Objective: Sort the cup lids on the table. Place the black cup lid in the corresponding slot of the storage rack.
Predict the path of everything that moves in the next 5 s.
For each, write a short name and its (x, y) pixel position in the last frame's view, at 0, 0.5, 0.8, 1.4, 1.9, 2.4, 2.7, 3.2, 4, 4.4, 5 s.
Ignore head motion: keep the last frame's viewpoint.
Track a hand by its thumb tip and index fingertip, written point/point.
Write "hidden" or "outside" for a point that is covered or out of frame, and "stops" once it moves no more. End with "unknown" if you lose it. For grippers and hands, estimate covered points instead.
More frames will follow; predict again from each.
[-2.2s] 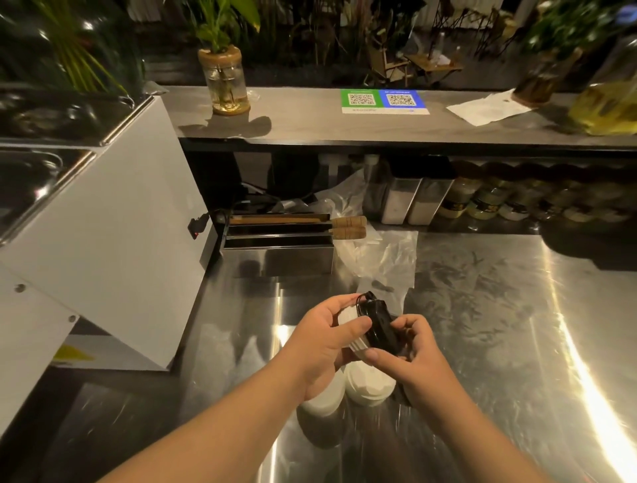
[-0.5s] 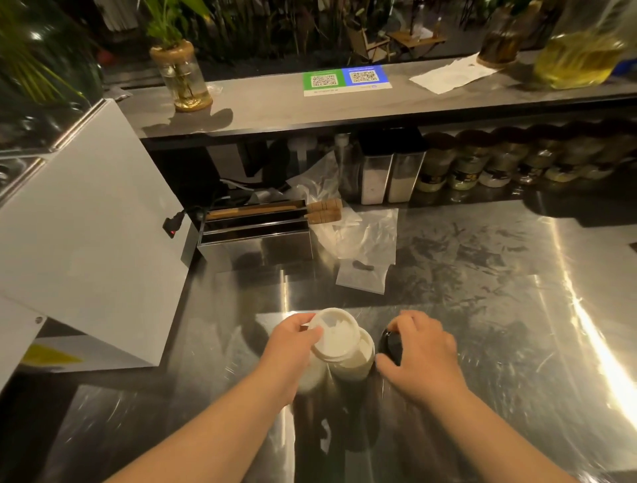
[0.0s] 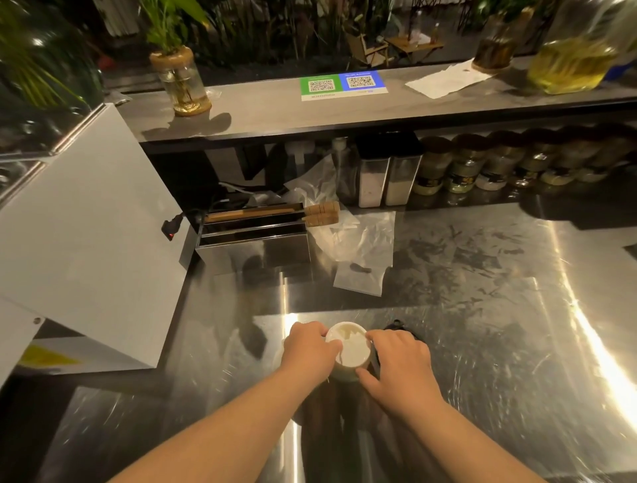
stack of black cup lids: (394, 331) (394, 331) (401, 349) (394, 349) (390, 311) (252, 282) outside hidden hidden hidden hidden
left hand: (337, 339)/(331, 336) (339, 342)/(325, 325) (357, 363)/(337, 321) (360, 353)/(342, 312) (347, 321)/(331, 306) (254, 289)/(246, 273) outside unknown
right hand: (356, 365)/(364, 335) (358, 370)/(365, 336) (396, 358)/(428, 323) (374, 372)/(415, 337) (383, 315)/(400, 294) (264, 279)/(269, 258) (32, 214)/(46, 195) unknown

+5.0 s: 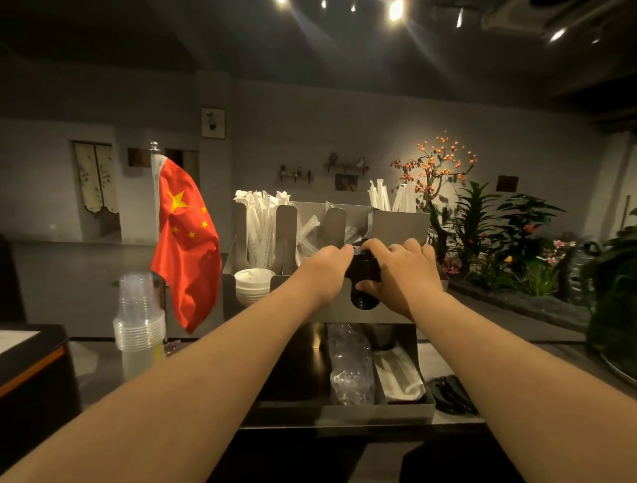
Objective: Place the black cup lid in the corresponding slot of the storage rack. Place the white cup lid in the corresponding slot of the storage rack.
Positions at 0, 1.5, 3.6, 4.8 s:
stack of black cup lids: (363, 269) (378, 290) stops
left hand: (333, 261)/(335, 260) (482, 304)/(481, 282) unknown
right hand: (358, 278)/(367, 245) (465, 316)/(472, 270) unknown

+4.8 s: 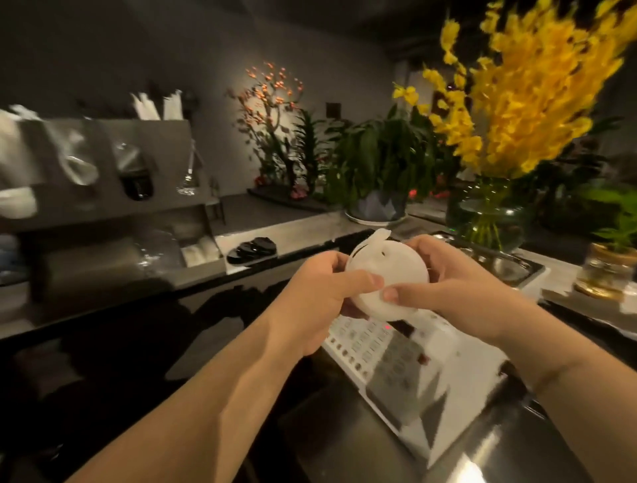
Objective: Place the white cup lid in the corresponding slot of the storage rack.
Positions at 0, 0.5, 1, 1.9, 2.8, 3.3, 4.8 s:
stack of translucent cup lids: (386, 278) (179, 190) (70, 153) (64, 176) (85, 195) stops
left hand: (380, 279)/(367, 267) (169, 188)/(175, 195) (43, 128)/(52, 146) (41, 154)/(45, 155) (73, 142)/(78, 139) (277, 167)/(278, 160) outside
right hand: (382, 297)/(389, 256) (177, 198)/(183, 153) (90, 177)/(75, 137) (79, 195)/(80, 166) (92, 186)/(92, 164) (283, 189)/(285, 166) outside

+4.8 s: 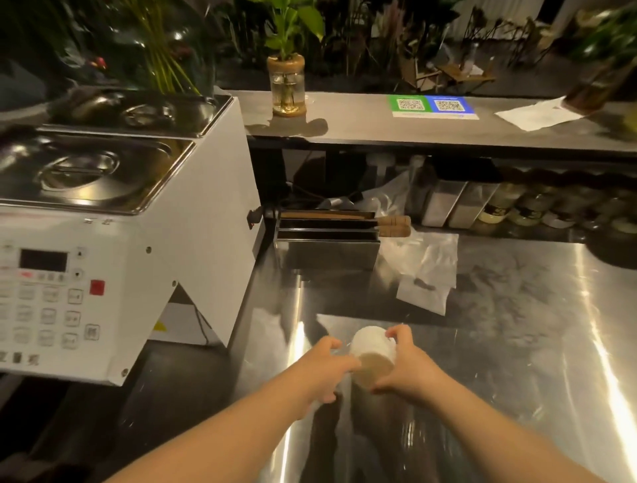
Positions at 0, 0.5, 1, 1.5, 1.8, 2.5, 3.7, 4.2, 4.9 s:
tall stack of white cup lids: (372, 356) (303, 293) outside hidden hidden hidden hidden hidden hidden
left hand: (360, 362)/(345, 341) (301, 306)/(284, 274) outside unknown
right hand: (368, 392)/(385, 339) (303, 314)/(312, 269) outside unknown

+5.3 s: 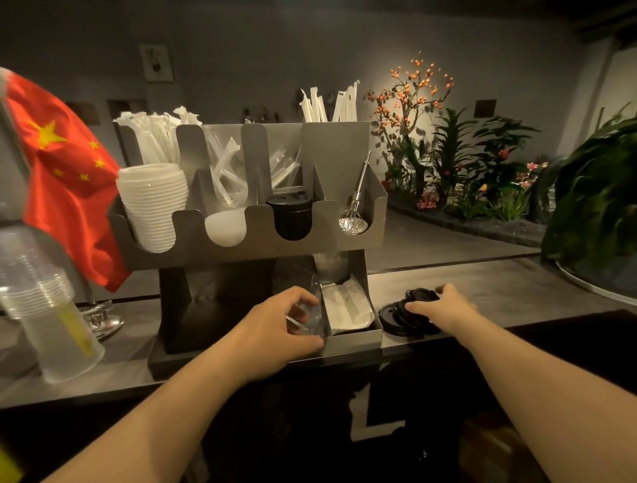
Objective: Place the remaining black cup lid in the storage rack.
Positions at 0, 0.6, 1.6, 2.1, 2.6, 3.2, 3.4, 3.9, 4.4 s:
bunch of black cup lids: (410, 314) (392, 310) (278, 291) (241, 285) (203, 265) (206, 246) (228, 229) (274, 178) (274, 189)
left hand: (323, 341)/(321, 305) (331, 354)/(331, 320) (290, 269)/(299, 242) unknown
right hand: (404, 306)/(439, 293) (383, 330)/(395, 293) (277, 355)/(290, 252) (238, 366)/(264, 237) (195, 357)/(187, 248) (223, 315)/(238, 214) (239, 284)/(237, 224) (274, 199)/(280, 169) (273, 205)/(283, 192)

